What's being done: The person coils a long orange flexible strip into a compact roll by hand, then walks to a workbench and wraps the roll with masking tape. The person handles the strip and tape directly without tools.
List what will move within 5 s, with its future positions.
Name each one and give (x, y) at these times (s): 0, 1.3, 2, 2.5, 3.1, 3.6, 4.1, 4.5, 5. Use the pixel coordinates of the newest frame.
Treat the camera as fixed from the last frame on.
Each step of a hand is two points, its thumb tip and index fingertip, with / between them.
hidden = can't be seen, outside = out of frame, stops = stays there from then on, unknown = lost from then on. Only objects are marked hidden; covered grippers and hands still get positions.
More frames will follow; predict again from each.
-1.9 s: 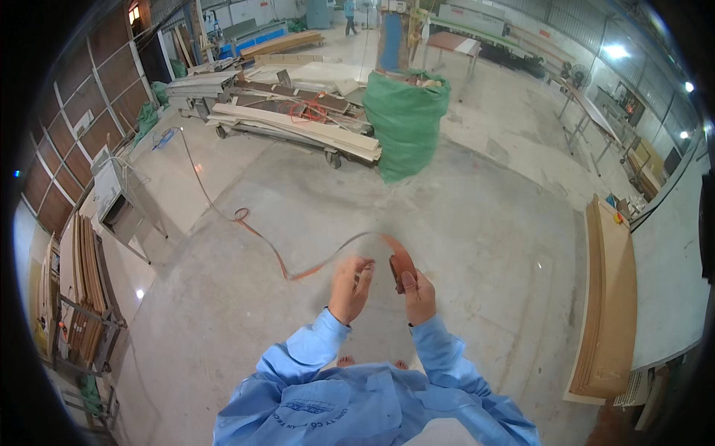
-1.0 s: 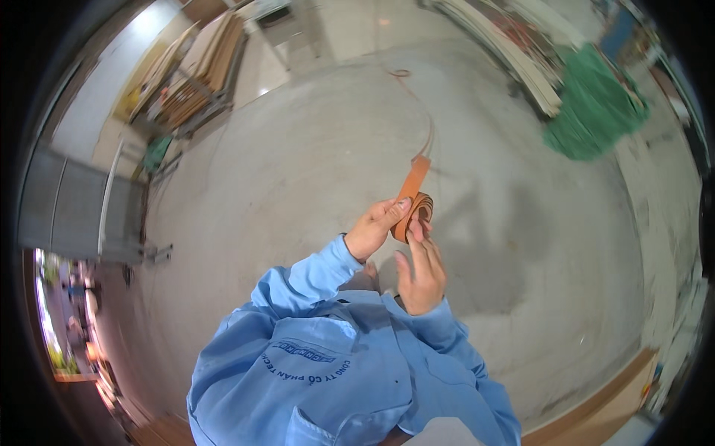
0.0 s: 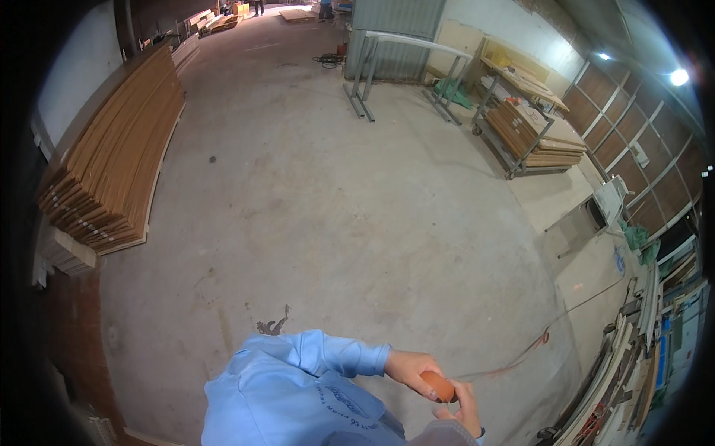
long orange flexible strip: (438, 387) (490, 413) (509, 358) (492, 428) (499, 396) (500, 413) (494, 420) (504, 370) (508, 407)
left hand: (431, 399)/(433, 396) (498, 418)/(486, 430) (529, 382)/(519, 380) outside/(470, 439) (529, 374)/(516, 400) (495, 429)/(470, 416) (515, 429)/(499, 445) (534, 354)/(536, 371) (492, 432)/(498, 421)
right hand: (440, 400)/(445, 387) (489, 415)/(503, 407) (448, 424)/(467, 418) outside (455, 432)/(455, 420) outside/(510, 445) (492, 404)/(502, 392) (458, 421)/(461, 414) outside

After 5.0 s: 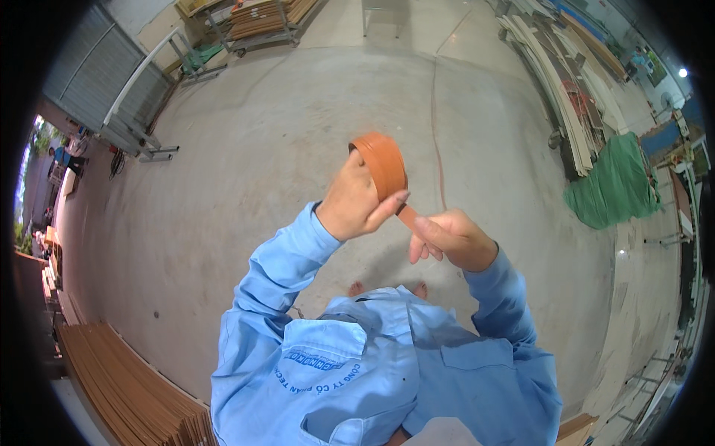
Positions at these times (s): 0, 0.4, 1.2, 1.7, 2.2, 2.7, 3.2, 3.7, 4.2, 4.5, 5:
long orange flexible strip: (381, 165) (412, 227) (271, 124) (399, 198) (312, 137) (367, 149) (410, 211) (337, 142) (393, 195) (404, 201) (394, 197)
left hand: (401, 197)/(395, 183) (422, 265)/(420, 248) (272, 112)/(301, 129) (402, 227)/(409, 219) (264, 103)/(298, 111) (405, 187)/(382, 170) (414, 218)/(421, 240) (327, 124)/(358, 138) (418, 244)/(399, 213) (396, 217)/(394, 243) (351, 193)/(360, 226)
right hand: (412, 241)/(412, 252) (437, 178)/(436, 176) (388, 217)/(382, 231) (432, 151)/(435, 139) (393, 221)/(383, 216) (414, 231)/(410, 231) (409, 169)/(402, 162) (391, 209)/(380, 214) (452, 208)/(450, 198) (405, 171)/(387, 155) (411, 201)/(398, 173)

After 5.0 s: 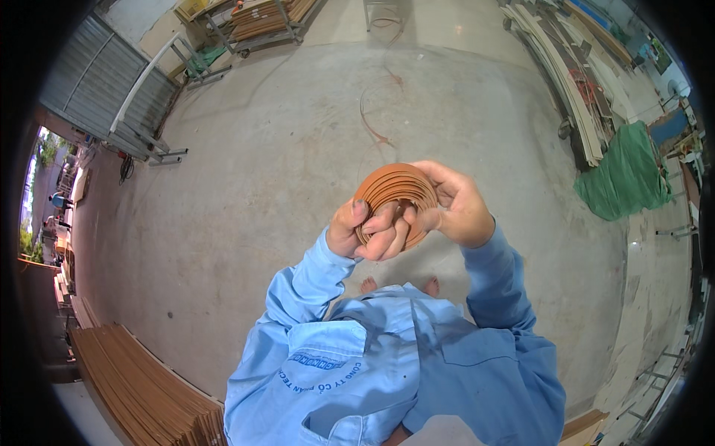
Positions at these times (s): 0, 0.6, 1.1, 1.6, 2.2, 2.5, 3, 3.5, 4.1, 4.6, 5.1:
long orange flexible strip: (395, 201) (403, 201) (360, 153) (404, 198) (332, 143) (363, 146) (387, 179) (317, 95) (373, 158) (402, 253) (368, 299)
left hand: (351, 199)/(363, 230) (370, 195)/(375, 230) (382, 163)/(394, 168) (427, 236)/(412, 221) (281, 117)/(335, 127) (400, 165)/(392, 166) (395, 228)/(385, 200) (351, 117)/(334, 106) (404, 156)/(394, 178) (409, 276)/(396, 289) (346, 341)/(350, 335)
right hand: (412, 205)/(400, 175) (440, 189)/(413, 167) (393, 213)/(383, 216) (437, 175)/(442, 163) (392, 198)/(387, 188) (392, 208)/(375, 211) (412, 235)/(390, 235) (437, 202)/(443, 163) (432, 169)/(418, 134) (397, 223)/(391, 198) (420, 76)/(425, 76)

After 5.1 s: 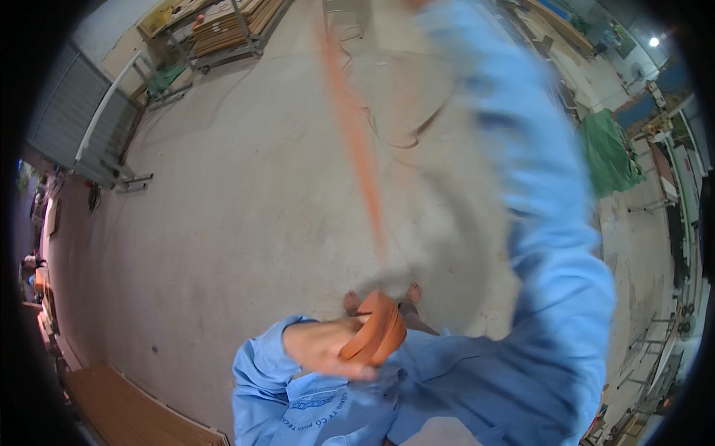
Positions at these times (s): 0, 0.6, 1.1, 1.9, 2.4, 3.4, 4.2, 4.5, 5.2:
long orange flexible strip: (375, 330) (367, 349) (370, 434) outside (286, 423) outside (335, 442) (309, 420) outside
left hand: (360, 372)/(360, 364) (319, 382)/(327, 386) outside outside outside outside outside outside outside/(357, 445)
right hand: (403, 93)/(406, 92) (525, 276)/(533, 275) (441, 216)/(441, 182) (364, 413)/(360, 405) (334, 432)/(336, 424) outside (371, 425)/(362, 407) (342, 424)/(333, 422) (379, 440)/(381, 430)

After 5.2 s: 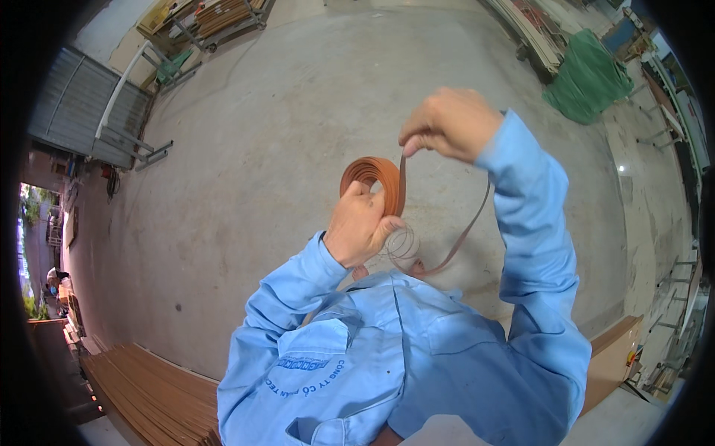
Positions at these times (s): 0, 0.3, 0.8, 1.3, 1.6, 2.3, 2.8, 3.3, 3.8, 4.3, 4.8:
long orange flexible strip: (373, 184) (386, 177) (277, 120) (340, 153) (348, 170) (299, 127) (342, 136) (333, 157) (369, 182) (377, 204) (348, 154)
left hand: (404, 225)/(388, 206) (378, 197)/(395, 210) (252, 106)/(290, 112) (371, 215)/(346, 180) (384, 212)/(359, 188) (267, 127)/(315, 140) (383, 184)/(355, 150) (362, 190)/(348, 171) (384, 229)/(369, 197) (359, 264)/(381, 250) (350, 186)/(358, 186)
right hand: (409, 148)/(409, 142) (377, 162)/(364, 160) (366, 214)/(358, 211) (382, 220)/(381, 225) (410, 178)/(406, 166) (374, 187)/(361, 175) (384, 217)/(380, 203) (434, 176)/(418, 160) (414, 160)/(412, 147) (384, 183)/(368, 187) (377, 176)/(357, 178)

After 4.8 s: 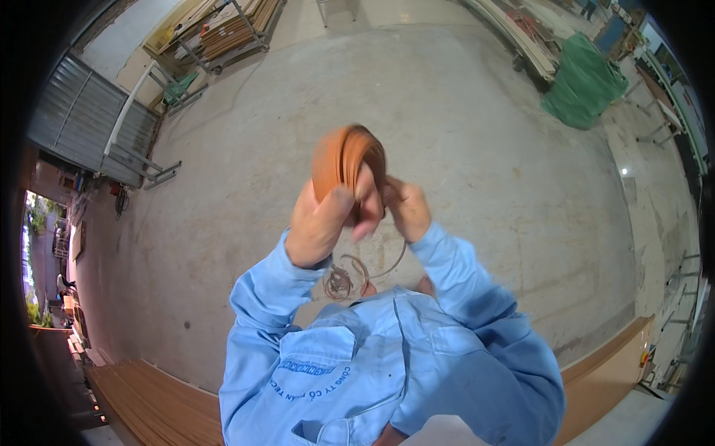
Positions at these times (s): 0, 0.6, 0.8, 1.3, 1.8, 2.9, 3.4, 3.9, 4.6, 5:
long orange flexible strip: (350, 169) (363, 186) (397, 214) (325, 156) (350, 157) (328, 155) (341, 181) (363, 180) (345, 168) (359, 200)
left hand: (349, 193)/(359, 196) (391, 232)/(372, 197) (408, 265)/(406, 226) (274, 147)/(326, 171) (388, 204)/(360, 168) (378, 194)/(352, 175) (368, 237)/(349, 197) (371, 204)/(365, 195) (368, 197)/(356, 177) (369, 230)/(355, 213)
right hand: (379, 190)/(360, 193) (427, 172)/(421, 158) (413, 157)/(402, 155) (380, 189)/(364, 195) (401, 225)/(395, 205) (368, 228)/(359, 235) (394, 244)/(384, 213) (371, 179)/(375, 152) (387, 207)/(393, 174) (414, 190)/(402, 190)

